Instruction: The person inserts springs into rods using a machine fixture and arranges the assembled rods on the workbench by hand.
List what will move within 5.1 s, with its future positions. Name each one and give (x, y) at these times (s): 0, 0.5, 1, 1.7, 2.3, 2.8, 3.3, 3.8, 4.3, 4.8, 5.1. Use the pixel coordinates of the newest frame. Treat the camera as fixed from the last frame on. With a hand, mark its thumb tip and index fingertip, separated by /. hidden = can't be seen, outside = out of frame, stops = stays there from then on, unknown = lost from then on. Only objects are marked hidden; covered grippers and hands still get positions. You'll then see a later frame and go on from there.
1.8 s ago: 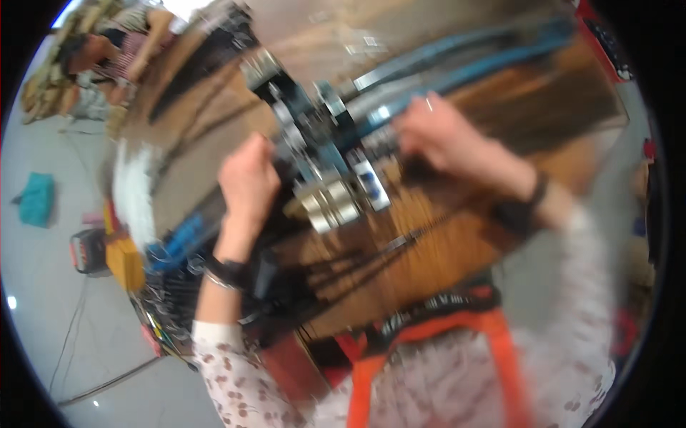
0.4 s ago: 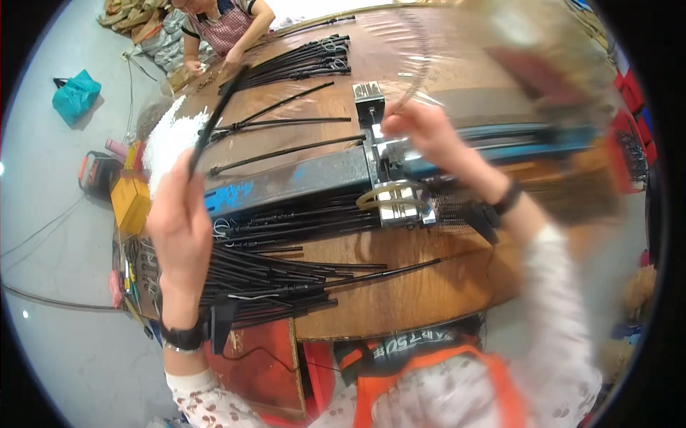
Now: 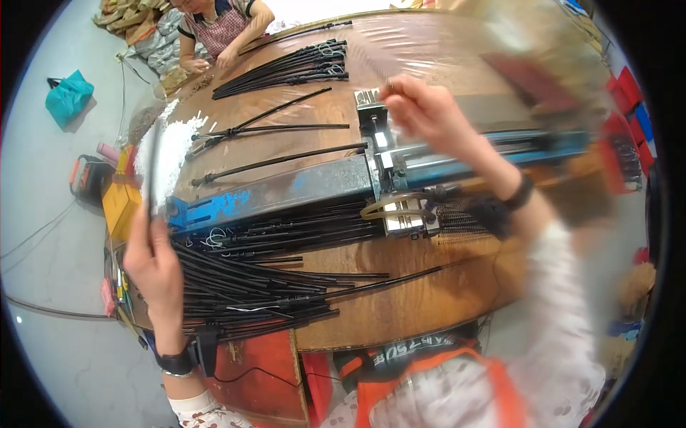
black rod with end fitting: (148, 209) (159, 214) (184, 205) (255, 185) (281, 177) (284, 183) (282, 165) (271, 149) stops
black rod with end fitting: (357, 290) (357, 290) (357, 290) (357, 290) (357, 290) (357, 290) (357, 290) (377, 251) (198, 192) (204, 227) (202, 231)
long coil spring: (348, 37) (319, 13) hidden hidden hidden hidden hidden hidden hidden hidden hidden
long coil spring: hidden hidden hidden hidden hidden hidden hidden hidden (349, 37) (317, 48) (313, 49)
left hand: (153, 220)/(146, 197) (165, 214)/(159, 193) (187, 207)/(183, 190) (348, 167)/(342, 164) (355, 161)/(347, 161) (355, 166)/(348, 167) (322, 187)/(325, 171) (399, 254)/(416, 227) (208, 184)/(207, 157) (225, 205)/(224, 179) (221, 207)/(219, 183)
right hand: (390, 100)/(385, 99) (370, 148)/(375, 143) (394, 139)/(397, 140) (523, 138)/(524, 137) (485, 188)/(483, 172) (459, 206)/(455, 195) (436, 278)/(442, 268) (499, 218)/(495, 203) (391, 131)/(387, 129) (369, 140)/(374, 133) (376, 126)/(377, 121)

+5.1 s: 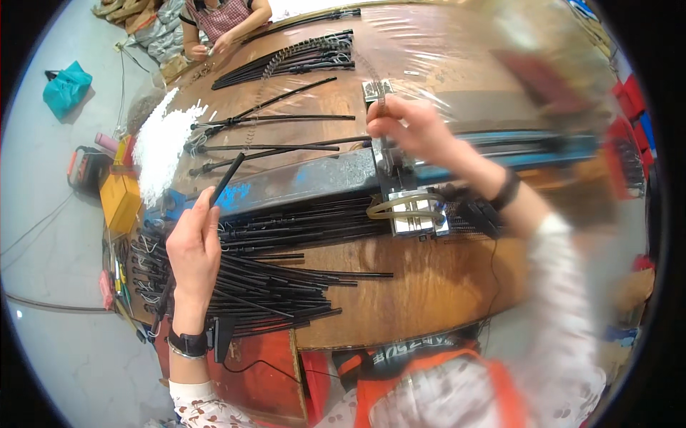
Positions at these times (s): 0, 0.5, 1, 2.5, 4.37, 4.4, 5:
black rod with end fitting: (195, 230) (195, 233) (201, 217) (279, 174) hidden hidden hidden
pile of black rods: (244, 287) (244, 287) (244, 287) (244, 287) (229, 268) (228, 267) (211, 274)
left hand: (212, 210)/(209, 186) (211, 215)/(208, 193) (237, 200)/(240, 182) (364, 155)/(352, 155) (268, 292)/(277, 249) (271, 289)/(278, 245) (289, 277)/(295, 271)
right hand: (371, 126)/(372, 121) (361, 133)/(361, 123) (479, 132)/(476, 134) (467, 203)/(468, 182) (469, 251)/(468, 236) stops

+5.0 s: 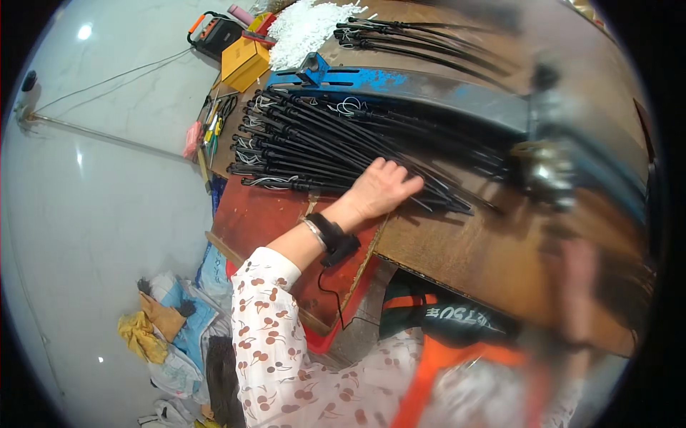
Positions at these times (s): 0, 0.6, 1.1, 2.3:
black rod with end fitting: hidden hidden (389, 234) (448, 280)
pile of black rods: (327, 152) (371, 168) (386, 177) (386, 177)
left hand: (405, 188)/(413, 185) (469, 201)/(482, 193) (449, 238)/(449, 228) (488, 290)/(492, 282)
right hand: (558, 258)/(565, 242) (559, 257)/(560, 246) (542, 266)/(550, 264) (518, 298)/(531, 279)

